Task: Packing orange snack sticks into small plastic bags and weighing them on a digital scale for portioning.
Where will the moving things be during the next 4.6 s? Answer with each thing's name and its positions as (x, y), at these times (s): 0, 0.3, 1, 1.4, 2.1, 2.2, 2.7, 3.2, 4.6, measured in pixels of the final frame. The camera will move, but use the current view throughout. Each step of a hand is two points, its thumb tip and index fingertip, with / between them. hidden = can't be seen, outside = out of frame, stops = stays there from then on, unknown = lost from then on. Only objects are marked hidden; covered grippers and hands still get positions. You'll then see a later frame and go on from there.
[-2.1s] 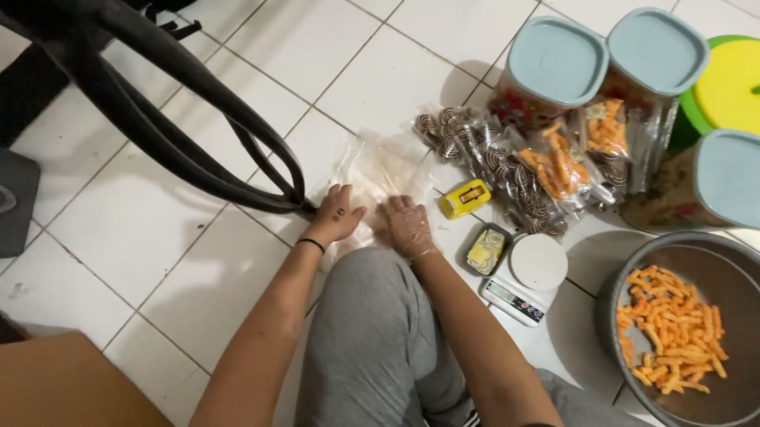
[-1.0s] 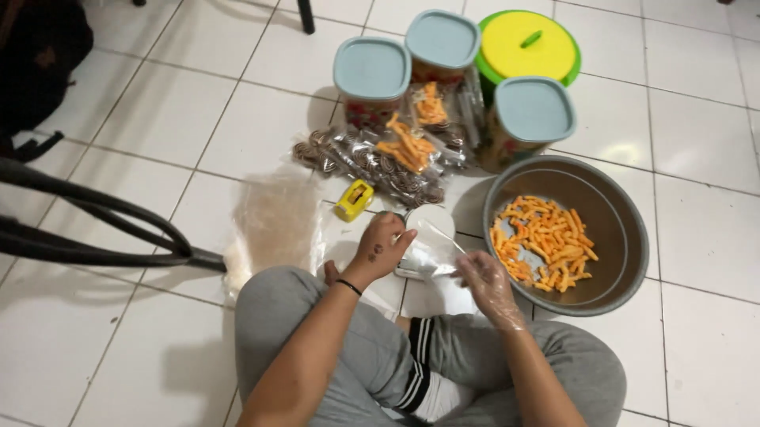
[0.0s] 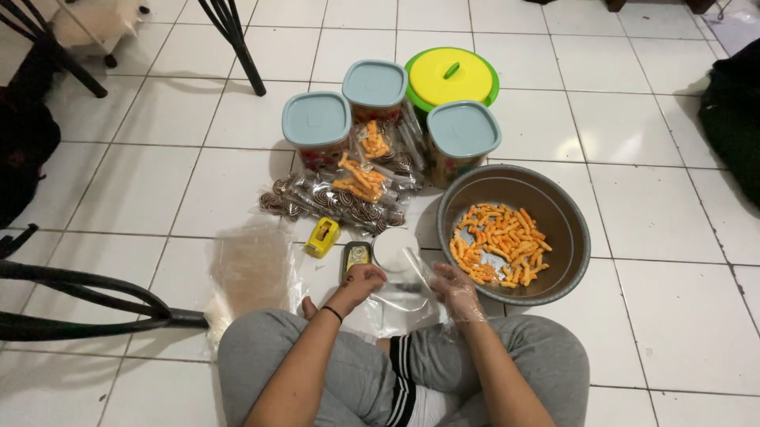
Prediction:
small clear plastic bag: (404, 291) (406, 275) (406, 283) (403, 278) (404, 275) (405, 276) (403, 293) (399, 289) (397, 276)
left hand: (381, 283)/(385, 280) (374, 264)/(372, 266) (376, 273)/(380, 272) (369, 271)/(375, 271) (363, 266)/(365, 265) (368, 267)/(354, 260) (410, 285)/(407, 300) (404, 285)/(399, 299) (399, 278)/(393, 291)
right hand: (430, 280)/(436, 266) (434, 281)/(432, 276) (431, 284)/(429, 280) (431, 285)/(430, 284) (439, 276)/(442, 281) (439, 278)/(444, 283) (411, 305)/(410, 298) (399, 309)/(403, 295) (405, 308)/(401, 289)

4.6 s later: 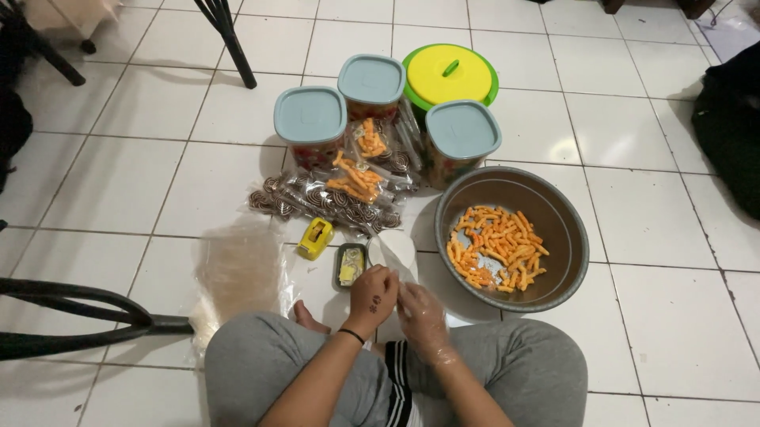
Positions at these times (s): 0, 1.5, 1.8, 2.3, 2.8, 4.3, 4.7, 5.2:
small clear plastic bag: (393, 273) (391, 267) (394, 269) (397, 267) (397, 268) (400, 254) (403, 251) (407, 255)
right hand: (401, 305)/(397, 286) (397, 311)/(403, 264) (407, 283)/(405, 254) (412, 269)/(416, 254) (402, 291)/(402, 270) (407, 260)/(408, 236) (406, 272)/(409, 240) (410, 275)/(417, 240)

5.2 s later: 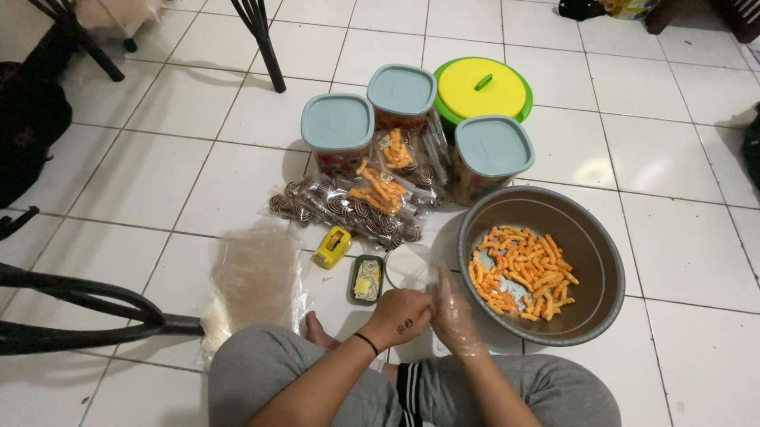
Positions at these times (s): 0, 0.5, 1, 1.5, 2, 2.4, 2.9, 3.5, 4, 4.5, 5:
small clear plastic bag: (430, 280) (436, 286) (439, 299) (418, 300) (419, 302) (415, 296) (404, 265) (404, 272) stops
round gray basin of orange snacks: (541, 264) (541, 264) (541, 264) (541, 264) (541, 264) (541, 264) (539, 259) (519, 270) (514, 266) stops
handful of orange snack sticks: hidden hidden hidden hidden hidden hidden hidden hidden hidden (470, 268) (470, 246)
left hand: (425, 311)/(420, 313) (430, 327)/(423, 329) (452, 338)/(436, 335) (419, 270)/(417, 276) (413, 268)/(416, 277) (388, 261)/(399, 272) (367, 251)/(379, 260) (368, 255)/(380, 263) (369, 255)/(381, 266) stops
right hand: (431, 300)/(441, 264) (427, 286)/(439, 261) (433, 272)/(429, 259) (406, 317)/(399, 286) (411, 325)/(400, 290) (418, 323)/(407, 297) (476, 280)/(492, 265) (463, 296)/(482, 275) (448, 273)/(464, 247) (457, 286)/(466, 268) (466, 258)/(465, 247)

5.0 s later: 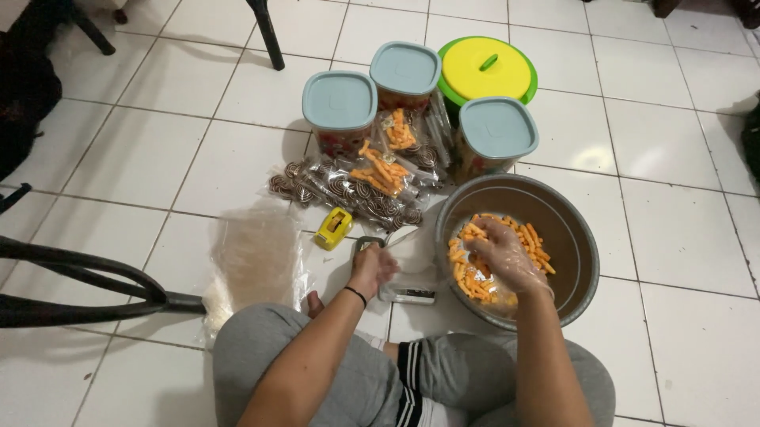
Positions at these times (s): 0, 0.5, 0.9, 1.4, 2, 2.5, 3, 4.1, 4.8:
handful of orange snack sticks: (474, 232) (421, 244) (394, 276) (395, 277) (392, 279) (393, 282) (394, 281) hidden hidden
handful of orange snack sticks: hidden hidden hidden hidden hidden hidden (468, 261) (425, 238) (427, 246)
right hand: (470, 244)/(469, 233) (423, 258)/(423, 236) (415, 251)/(416, 227) (468, 238)/(482, 210) (450, 267)/(451, 252) (474, 259)/(502, 244) (463, 266)/(466, 256) (411, 265)/(417, 225) (413, 261)/(410, 215)

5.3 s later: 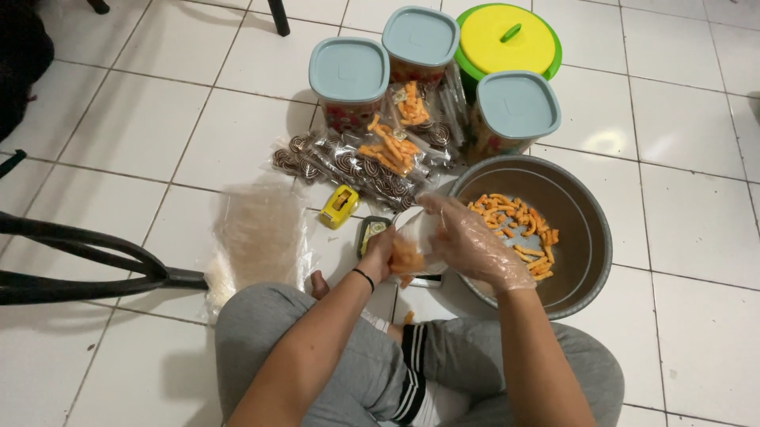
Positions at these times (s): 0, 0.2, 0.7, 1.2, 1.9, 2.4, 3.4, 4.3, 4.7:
small clear plastic bag: (413, 246) (413, 246) (412, 245) (413, 241) (402, 237) (402, 235) (403, 233) (418, 213) (436, 229)
left hand: (393, 222)/(390, 233) (394, 222)/(391, 233) (392, 222)/(390, 233) (387, 225)/(390, 233) (371, 221)/(379, 224) (370, 219)/(377, 223) (367, 217)/(377, 224) (402, 217)/(396, 214) (419, 233)/(405, 222)
right hand: (434, 244)/(421, 204) (426, 235)/(425, 200) (427, 240)/(422, 212) (455, 218)/(447, 210) (411, 309)/(411, 307) (397, 321)/(404, 322) (438, 237)/(437, 234) (462, 270)/(463, 246) (453, 249)/(451, 246)

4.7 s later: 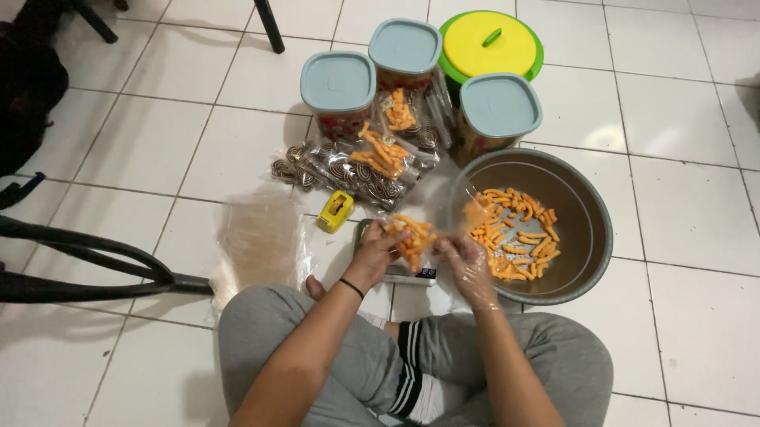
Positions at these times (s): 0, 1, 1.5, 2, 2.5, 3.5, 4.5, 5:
small clear plastic bag: (424, 225) (416, 257) (417, 249) stops
left hand: (408, 230)/(395, 221) (413, 254)/(414, 251) (412, 250)/(414, 250) (409, 240)/(411, 249) (415, 240)/(415, 246) (413, 242)/(418, 244) (414, 249)/(413, 245) (411, 245)/(410, 241)
right hand: (439, 243)/(438, 242) (418, 282)/(427, 253) (426, 273)/(429, 252) (425, 278)/(427, 255) (426, 274)/(426, 251) (433, 252)/(433, 242) (432, 261)/(434, 239) (436, 258)/(436, 244)

